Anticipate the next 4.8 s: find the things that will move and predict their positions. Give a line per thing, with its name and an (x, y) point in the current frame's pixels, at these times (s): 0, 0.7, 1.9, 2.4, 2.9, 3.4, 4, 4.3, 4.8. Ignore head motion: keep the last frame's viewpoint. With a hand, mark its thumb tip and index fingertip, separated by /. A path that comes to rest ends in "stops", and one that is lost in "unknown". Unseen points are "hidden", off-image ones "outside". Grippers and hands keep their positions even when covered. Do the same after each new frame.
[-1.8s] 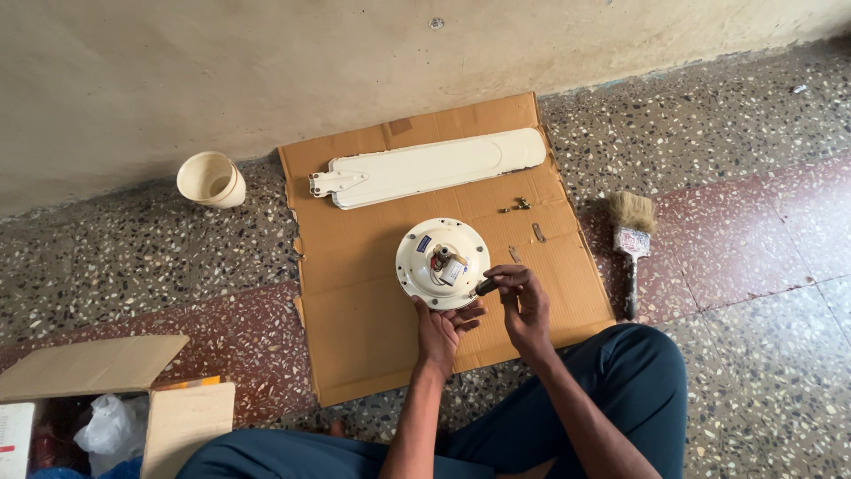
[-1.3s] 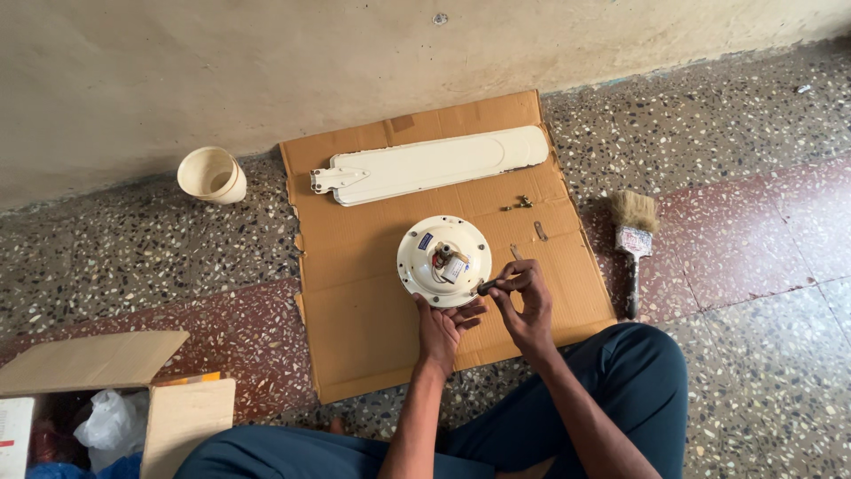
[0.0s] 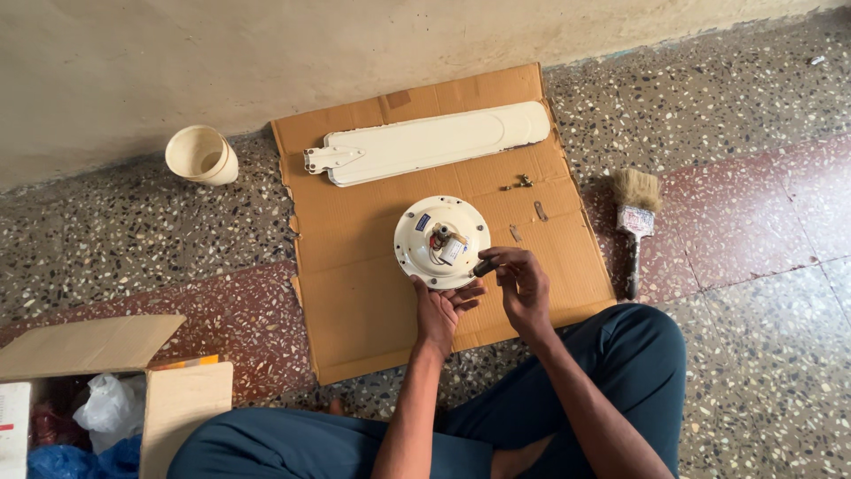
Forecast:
right hand: (499, 266)/(498, 261) (494, 273)/(489, 269) (479, 279)/(492, 270) (487, 272)/(488, 267) (479, 277)/(491, 273) (493, 272)/(492, 264) (500, 266)/(493, 261) (491, 271)/(497, 264) (492, 270)/(491, 265)

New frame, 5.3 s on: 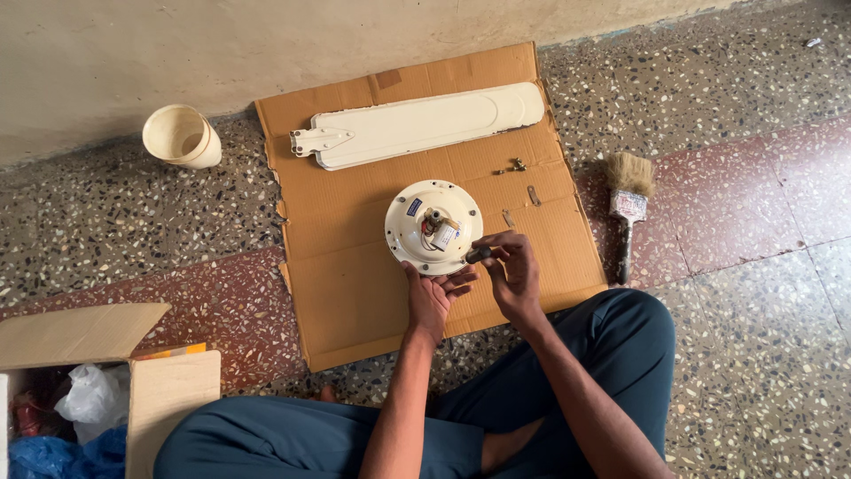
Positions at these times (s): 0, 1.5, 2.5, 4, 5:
round cream ceiling fan motor: (433, 228) (433, 229) (433, 228) (428, 228) (423, 243)
black-handled screwdriver: (477, 254) (474, 255) (487, 268) (542, 205) (536, 206)
small metal screw: (464, 259) (462, 259) (461, 261) (525, 192) (514, 186)
left hand: (402, 262)/(457, 257) (402, 262)/(459, 259) (401, 264)/(454, 259) (395, 261)/(452, 258) (391, 277)/(447, 276)
right hand: (485, 259)/(488, 252) (481, 259)/(487, 253) (469, 273)/(465, 256) (523, 204)/(532, 187) (520, 200)/(525, 187)

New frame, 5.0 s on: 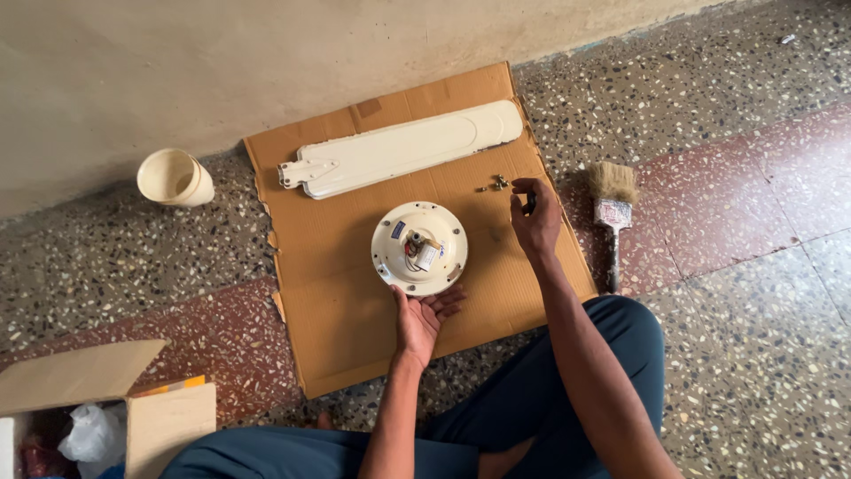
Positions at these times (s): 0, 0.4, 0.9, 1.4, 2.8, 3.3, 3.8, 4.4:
black-handled screwdriver: (529, 204) (491, 264) (495, 289) (493, 291) (493, 284) stops
left hand: (389, 285)/(447, 279) (409, 295)/(438, 296) (382, 294)/(393, 296) (407, 294)/(390, 290) (416, 274)/(407, 232) (430, 269)/(418, 222) (418, 271)/(405, 244) (414, 267)/(404, 253)
right hand: (513, 199)/(516, 185) (475, 266)/(471, 253) (479, 289)/(475, 276) (477, 290)/(473, 278) (479, 283)/(473, 272) stops

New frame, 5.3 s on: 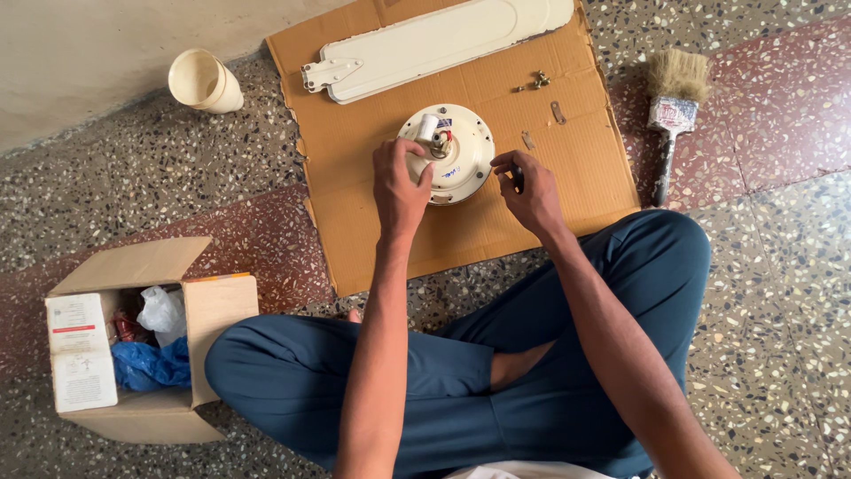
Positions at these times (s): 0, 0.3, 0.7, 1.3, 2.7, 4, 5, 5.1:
black-handled screwdriver: (517, 178) (519, 178) (517, 189) (529, 146) (474, 176) (476, 174) (464, 171) (465, 171)
left hand: (434, 165)/(418, 152) (434, 166)/(418, 129) (447, 164)/(429, 138) (438, 160)/(435, 120) (436, 161)/(442, 121) (436, 162)/(443, 125) (429, 163)/(410, 138) (429, 163)/(410, 139)
right hand: (503, 177)/(497, 163) (505, 171)/(498, 159) (512, 164)/(515, 147) (558, 129)/(554, 150) (470, 184)/(478, 180) (472, 179)/(474, 182) (471, 173)/(462, 187) (470, 175)/(461, 187)

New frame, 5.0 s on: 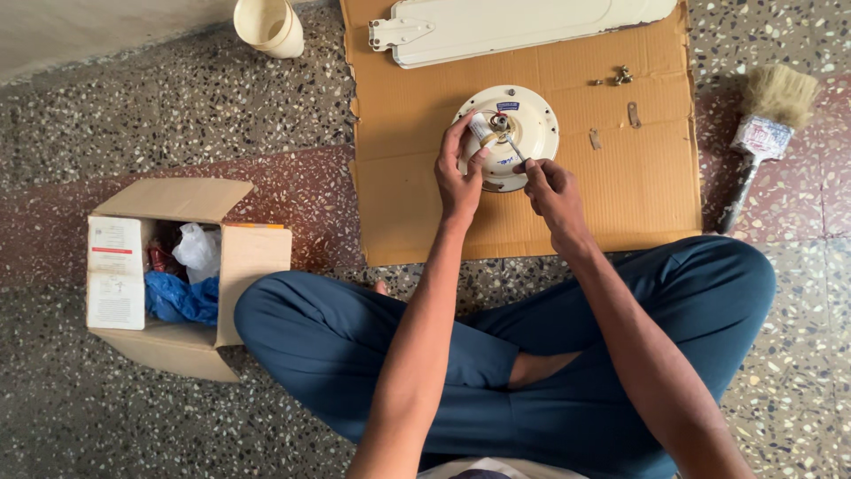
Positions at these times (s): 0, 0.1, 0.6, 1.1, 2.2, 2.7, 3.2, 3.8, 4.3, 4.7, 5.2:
black-handled screwdriver: (523, 158) (523, 159) (522, 160) (523, 159) (518, 165) (517, 168) (516, 169) (524, 169) (520, 166) (531, 162) (546, 153)
left hand: (487, 144)/(471, 115) (487, 145)/(471, 115) (495, 156)/(471, 121) (492, 150)/(469, 118) (491, 155)/(470, 122) (489, 155)/(469, 123) (490, 156)/(471, 124) (492, 157)/(471, 123) (493, 159)/(471, 124) (495, 164)/(479, 146) (490, 159)/(495, 154)
right hand: (529, 162)/(516, 174) (529, 163)/(516, 175) (529, 163)/(516, 174) (527, 159)/(515, 169) (525, 168)/(512, 177) (524, 168)/(510, 179) (519, 170)/(511, 183) (512, 170)/(524, 178) (514, 168)/(523, 182) (521, 168)/(529, 173) (535, 160)/(541, 162)

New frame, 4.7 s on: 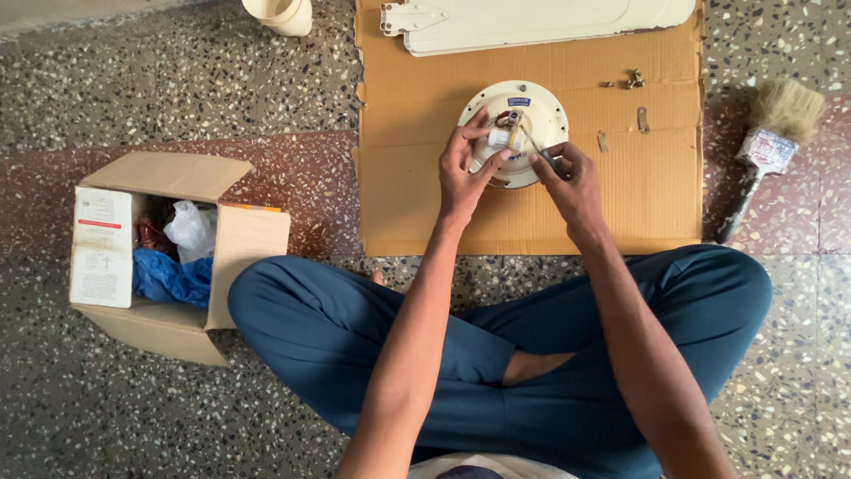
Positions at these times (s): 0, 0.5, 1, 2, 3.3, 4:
black-handled screwdriver: (543, 153) (558, 145) stops
left hand: (507, 152)/(492, 133) (502, 147)/(507, 142) (500, 146)/(502, 137) (496, 150)/(485, 120) (503, 150)/(503, 133) (504, 142)/(500, 110)

